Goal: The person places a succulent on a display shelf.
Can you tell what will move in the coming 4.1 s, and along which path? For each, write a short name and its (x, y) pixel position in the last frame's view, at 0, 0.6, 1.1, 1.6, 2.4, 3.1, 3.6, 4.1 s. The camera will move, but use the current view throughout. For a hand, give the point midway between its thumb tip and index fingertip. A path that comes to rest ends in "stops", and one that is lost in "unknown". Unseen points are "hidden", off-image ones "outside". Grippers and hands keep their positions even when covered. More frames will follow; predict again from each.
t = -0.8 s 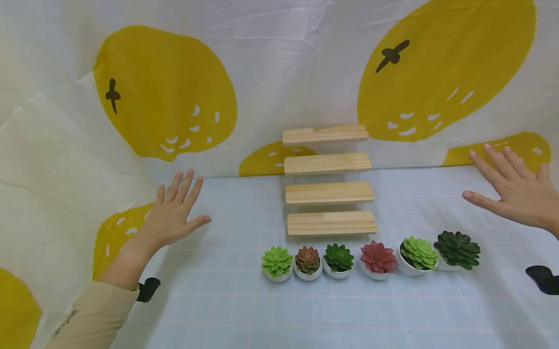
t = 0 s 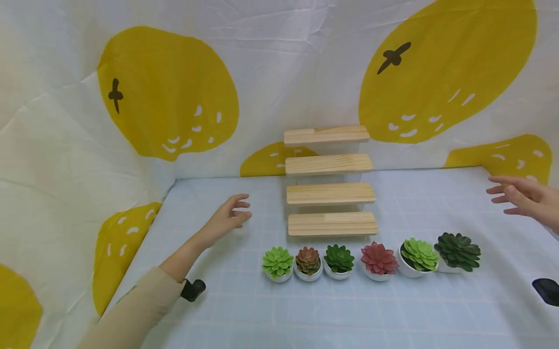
dark green succulent in square white pot: (457, 253) (457, 253) (457, 253) (457, 253) (454, 251) (450, 224) (445, 193) (425, 163)
left hand: (249, 206) (280, 220) (287, 221) (290, 222) stops
right hand: (493, 186) (483, 227) (469, 245) (466, 255) (466, 254) (460, 228) (454, 196) (433, 166)

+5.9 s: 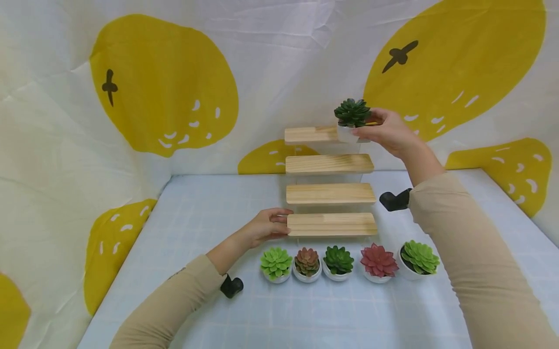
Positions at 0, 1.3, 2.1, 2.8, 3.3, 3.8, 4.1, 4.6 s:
dark green succulent in square white pot: (352, 119) (330, 116) stops
right hand: (355, 122) (333, 119) (353, 115) (394, 135) (422, 180) (436, 222) (437, 242) (427, 257)

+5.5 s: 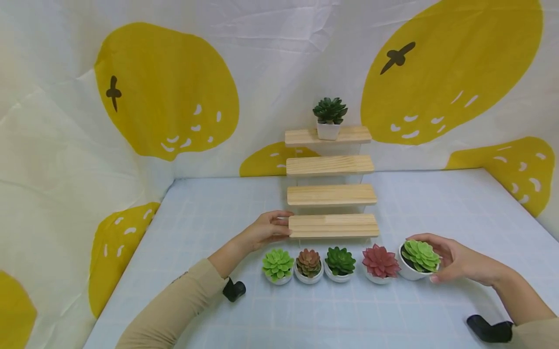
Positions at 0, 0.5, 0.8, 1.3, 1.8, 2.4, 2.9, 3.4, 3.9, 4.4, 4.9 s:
light green succulent in tall round white pot: (418, 260) (415, 247) (413, 235) (412, 208) (400, 183) (375, 164) (353, 160) (334, 155) (324, 152) (317, 151) (317, 151)
right hand: (421, 259) (419, 245) (417, 232) (420, 206) (404, 180) (378, 160) (354, 155) (334, 149) (328, 150) (322, 153) (329, 156)

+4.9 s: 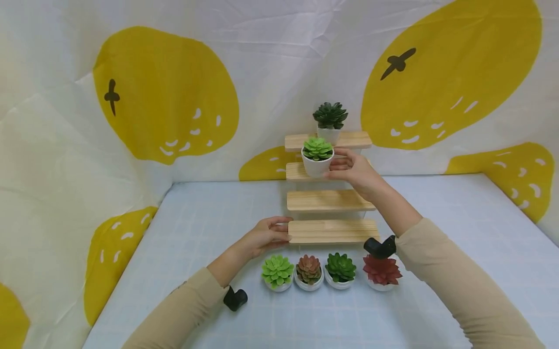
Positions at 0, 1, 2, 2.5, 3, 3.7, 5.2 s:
red succulent in white pot: (382, 272) (382, 272) (382, 272) (382, 272) (382, 270) (381, 270) (394, 240)
right hand: (329, 161) (387, 210) (402, 259) (393, 270) (387, 272) (383, 276) (395, 243)

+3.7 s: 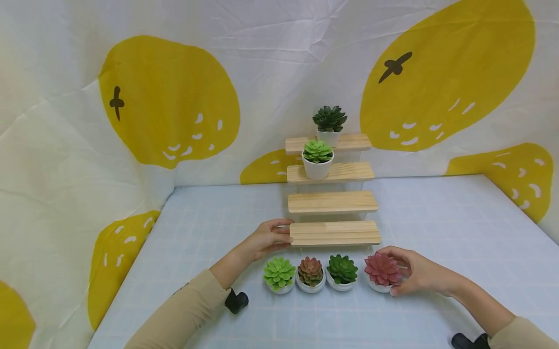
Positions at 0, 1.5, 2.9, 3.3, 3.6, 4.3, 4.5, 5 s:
red succulent in white pot: (383, 271) (395, 241) (360, 170) (356, 164) (355, 162) stops
right hand: (384, 277) (396, 244) (361, 171) (354, 166) (353, 161) (354, 159) (359, 160) (373, 173)

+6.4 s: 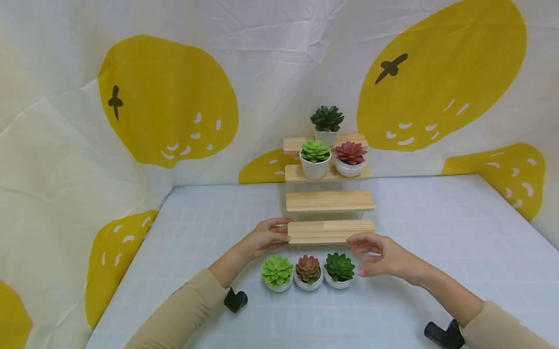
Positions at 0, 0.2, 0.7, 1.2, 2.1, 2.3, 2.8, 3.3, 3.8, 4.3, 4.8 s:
small dark green succulent in round white pot: (339, 270) (339, 270) (339, 271) (338, 269) (341, 258) (341, 248) (332, 222) (322, 201) (317, 195) stops
right hand: (353, 257) (348, 263) (339, 271) (337, 274) (339, 263) (339, 250) (330, 224) (321, 202) (318, 195) (318, 194) (328, 195)

